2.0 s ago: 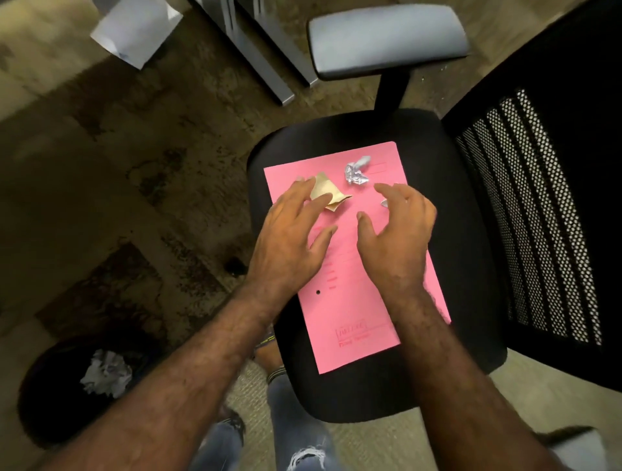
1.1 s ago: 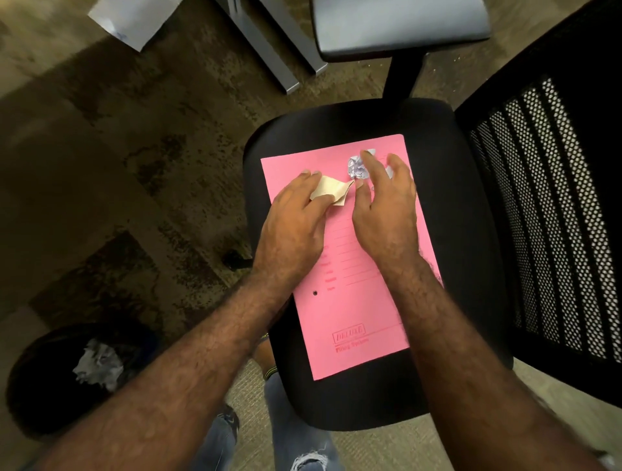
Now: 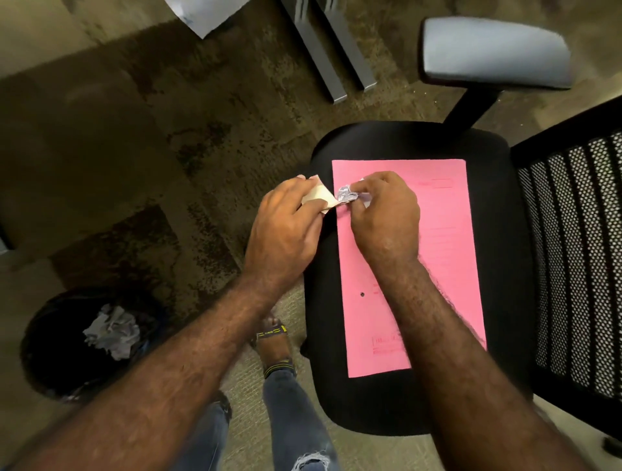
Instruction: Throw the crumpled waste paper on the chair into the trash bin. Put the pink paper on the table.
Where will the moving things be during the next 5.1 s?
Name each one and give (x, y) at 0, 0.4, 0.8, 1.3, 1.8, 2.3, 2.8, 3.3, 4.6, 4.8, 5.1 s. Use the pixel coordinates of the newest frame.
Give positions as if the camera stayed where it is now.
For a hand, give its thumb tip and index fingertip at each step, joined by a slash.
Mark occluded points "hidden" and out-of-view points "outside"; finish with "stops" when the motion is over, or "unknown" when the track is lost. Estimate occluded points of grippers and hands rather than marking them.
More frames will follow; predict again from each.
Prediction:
crumpled yellow paper: (319, 195) (201, 213) (93, 271) (2, 348) outside hidden hidden hidden hidden hidden hidden
crumpled white paper: (349, 195) (251, 204) (116, 254) (9, 331) outside hidden hidden hidden hidden hidden hidden
pink paper folder: (418, 260) (418, 260) (418, 260) (418, 260) (418, 260) (418, 260) (418, 260) (418, 260) (403, 261) (401, 264) (379, 262)
left hand: (312, 212)/(317, 206) (198, 236)/(201, 226) (101, 294)/(98, 282) (17, 369)/(17, 359) (4, 404)/(3, 390) (12, 393)/(4, 381) (81, 337)/(72, 323) (183, 286)/(174, 270) (351, 275)/(343, 265) (350, 274)/(345, 273) (316, 270)/(320, 270)
right hand: (363, 193)/(357, 187) (270, 206)/(260, 199) (140, 245)/(130, 240) (30, 318)/(24, 314) (0, 356)/outside (4, 358)/outside (67, 307)/(69, 287) (194, 246)/(201, 226) (424, 253)/(475, 247) (427, 254)/(478, 250) (402, 265)/(458, 246)

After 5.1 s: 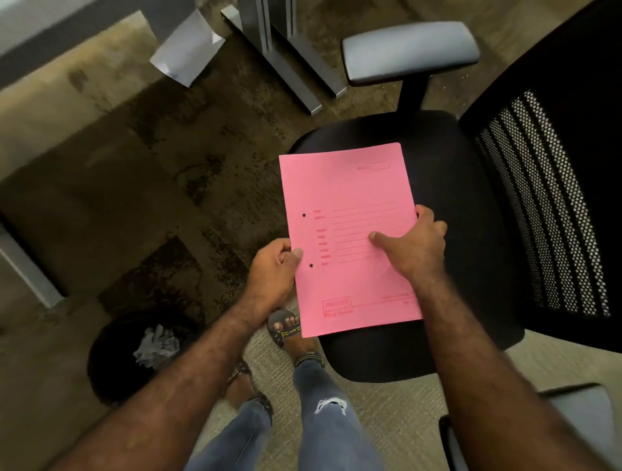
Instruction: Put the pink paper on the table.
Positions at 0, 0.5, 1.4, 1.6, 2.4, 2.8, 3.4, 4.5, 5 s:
pink paper folder: (352, 236) (324, 238) (249, 186) (201, 169) outside outside outside outside outside
left hand: (300, 251)/(304, 251) (243, 263)/(252, 255) outside outside unknown
right hand: (371, 234)/(417, 209) (348, 238)/(402, 193) (253, 143)/outside (149, 93)/outside outside outside outside outside outside

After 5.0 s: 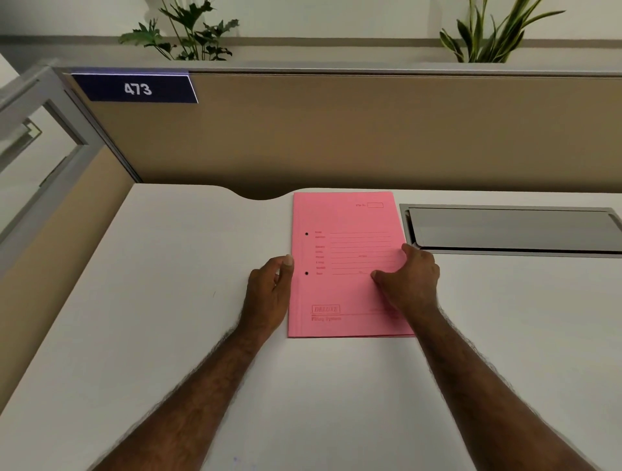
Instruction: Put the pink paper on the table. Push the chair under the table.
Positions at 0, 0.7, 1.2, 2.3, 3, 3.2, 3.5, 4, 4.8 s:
left hand: (291, 262)/(297, 270) (274, 375)/(277, 357) outside outside unknown
right hand: (372, 270)/(406, 247) (393, 368)/(429, 330) outside unknown

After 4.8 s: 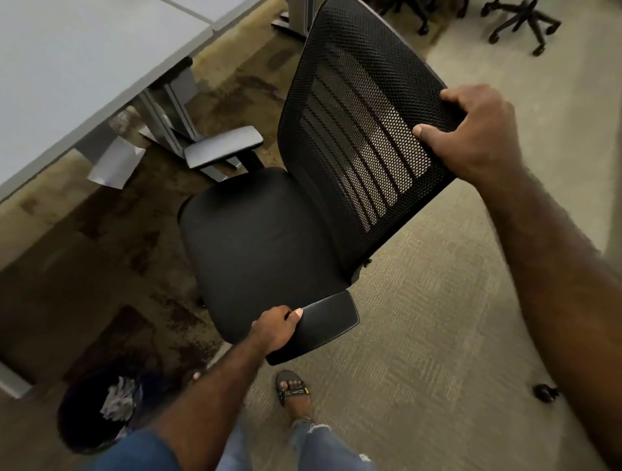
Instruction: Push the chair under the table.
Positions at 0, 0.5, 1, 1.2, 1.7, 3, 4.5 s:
black mesh office chair: (313, 218) (304, 219) (282, 215) (264, 214) (233, 212) (188, 232) (115, 220)
left hand: (298, 310)/(291, 321) (267, 313)/(264, 319) (228, 311)/(223, 316) (221, 295)/(218, 304) (207, 237)/(216, 238) outside outside
right hand: (415, 126)/(440, 94) (390, 143)/(414, 112) (314, 145)/(341, 116) (279, 154)/(310, 128) (216, 184)/(232, 182) (6, 195)/(35, 191) outside

